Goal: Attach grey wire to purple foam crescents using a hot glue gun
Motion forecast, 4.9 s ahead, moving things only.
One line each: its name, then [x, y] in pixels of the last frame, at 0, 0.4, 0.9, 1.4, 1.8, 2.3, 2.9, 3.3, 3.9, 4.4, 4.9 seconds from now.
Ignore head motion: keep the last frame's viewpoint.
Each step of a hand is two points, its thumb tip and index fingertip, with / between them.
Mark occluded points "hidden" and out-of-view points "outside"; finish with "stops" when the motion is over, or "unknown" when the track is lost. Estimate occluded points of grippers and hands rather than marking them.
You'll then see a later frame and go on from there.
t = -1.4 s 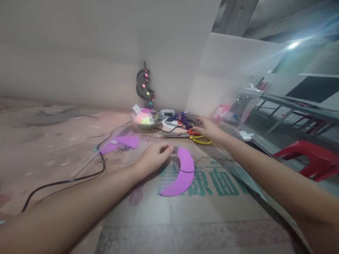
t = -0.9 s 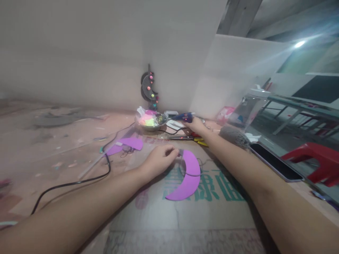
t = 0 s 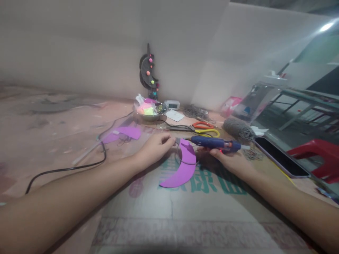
blue hot glue gun: [216, 144] [212, 149] [212, 150] [212, 151] [212, 150] [212, 149] [213, 148] [213, 148] [213, 148] [221, 133] [201, 104]
right hand: [208, 149]/[207, 152] [203, 154]/[207, 158] [202, 154]/[208, 156] [203, 154]/[210, 157] [203, 154]/[208, 155] [204, 153]/[207, 155] [204, 152]/[207, 153] [203, 151]/[208, 153] [203, 151]/[207, 153] [214, 138]/[211, 150] [198, 110]/[199, 108]

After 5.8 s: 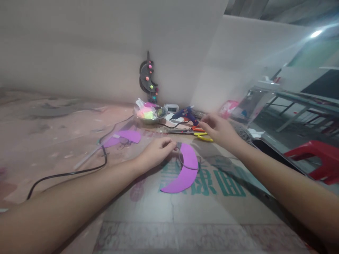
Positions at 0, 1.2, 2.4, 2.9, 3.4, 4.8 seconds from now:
purple foam crescent: [189, 171] [187, 178] [186, 191] [187, 193] [193, 178] [203, 177]
grey wire strand: [190, 169] [186, 155] [188, 155] [187, 155] [192, 142] [189, 145]
left hand: [177, 143]/[172, 152] [177, 147]/[172, 156] [180, 156]/[174, 165] [181, 158]/[174, 166] [181, 148]/[174, 158] [185, 150]/[181, 156]
right hand: [199, 124]/[201, 126] [196, 149]/[189, 134] [191, 151]/[191, 154] [190, 150]/[189, 154] [202, 138]/[198, 132] [193, 149]/[197, 158]

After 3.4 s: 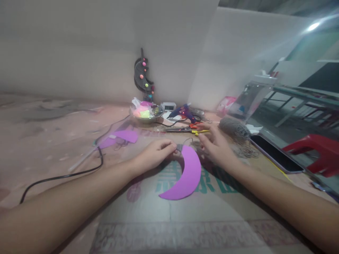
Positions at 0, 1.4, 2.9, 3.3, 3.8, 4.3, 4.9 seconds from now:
purple foam crescent: [191, 176] [201, 174] [200, 176] [199, 179] [199, 179] [199, 177] [199, 175]
grey wire strand: [189, 140] [186, 143] stops
left hand: [178, 146]/[172, 156] [182, 148]/[178, 154] [176, 140]/[173, 151] [183, 152]/[179, 156] [181, 152]/[180, 158] [168, 131]/[172, 136] [173, 142]/[171, 139]
right hand: [199, 136]/[196, 129] [190, 146]/[195, 156] stops

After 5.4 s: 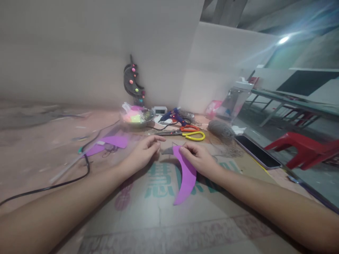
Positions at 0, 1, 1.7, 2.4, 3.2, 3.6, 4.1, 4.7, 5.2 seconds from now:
purple foam crescent: [188, 174] [188, 180] [154, 161] [160, 163] [160, 163] [162, 163] [189, 172] [188, 171] [188, 178]
grey wire strand: [176, 144] [172, 148] [176, 145] [176, 145] [176, 145] [172, 145] [173, 145] [174, 147] [171, 149]
small dark thread snips: hidden hidden hidden hidden [191, 138] [183, 139] [190, 147] [191, 140] [175, 153]
left hand: [161, 143]/[165, 141] [152, 130]/[155, 127] [144, 111]/[146, 112] [148, 112]/[149, 113] [156, 137]/[160, 134] [154, 147]/[153, 146] [165, 151]/[164, 159] [166, 155]/[161, 166] [166, 158]/[162, 167]
right hand: [179, 149]/[185, 157] [180, 148]/[178, 145] [173, 186]/[159, 159] [174, 174]/[167, 169] [189, 135]/[187, 140] [187, 140]/[176, 145] [179, 151]/[183, 156] [188, 144]/[181, 138] [181, 154]/[175, 145]

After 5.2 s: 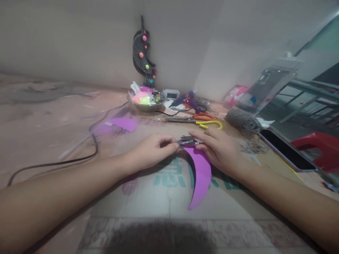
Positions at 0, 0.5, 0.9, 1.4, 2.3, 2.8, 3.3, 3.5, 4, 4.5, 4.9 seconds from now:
grey wire strand: [185, 137] [185, 137] [185, 138] [186, 136] [186, 136] [186, 136] [187, 135] [187, 135] [187, 134] [187, 133] [192, 136]
small dark thread snips: [189, 142] [188, 142] [189, 142] [192, 139] [190, 141] [189, 141] [208, 117] [190, 113] [159, 91] hidden hidden
left hand: [179, 146]/[173, 155] [179, 146]/[174, 155] [179, 147]/[173, 156] [178, 143]/[174, 153] [176, 142]/[173, 152] [177, 142]/[174, 153] [177, 143]/[172, 153] [177, 143]/[172, 153] [176, 143]/[175, 152] [176, 139]/[171, 149] [178, 136]/[173, 147]
right hand: [197, 144]/[190, 134] [196, 145]/[189, 137] [195, 145]/[189, 139] [200, 144]/[192, 133] [198, 145]/[190, 136] [198, 144]/[190, 136] [208, 121]/[200, 119] [189, 112]/[185, 110] [155, 92]/[159, 90] [194, 134]/[201, 145] [192, 144]/[199, 154]

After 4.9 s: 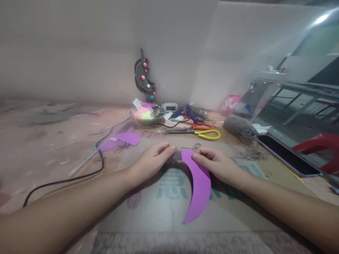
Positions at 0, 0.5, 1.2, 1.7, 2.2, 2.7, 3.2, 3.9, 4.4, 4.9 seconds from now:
purple foam crescent: [201, 183] [202, 188] [201, 187] [202, 184] [197, 161] [193, 158] [201, 158] [192, 132] [192, 136] [192, 135]
blue hot glue gun: [184, 111] [184, 111] [184, 111] [184, 111] [184, 111] [184, 111] [184, 111] [184, 111] [185, 110] [191, 105]
grey wire strand: [190, 147] [189, 151] [188, 149] [188, 148] [186, 149] [184, 150] [190, 151] [193, 190] [193, 187] [192, 187]
left hand: [177, 148]/[173, 158] [176, 149]/[176, 159] [179, 152]/[181, 148] [179, 151]/[178, 153] [174, 144]/[173, 149] [177, 148]/[170, 162] [177, 152]/[167, 163] [175, 146]/[172, 156] stops
right hand: [190, 155]/[198, 165] [188, 157]/[194, 167] [189, 154]/[197, 165] [189, 154]/[197, 164] [192, 155]/[187, 150] [201, 160]/[197, 159] [204, 140]/[203, 146] [228, 136]/[224, 139] [183, 118]/[185, 115] [189, 112]/[191, 115]

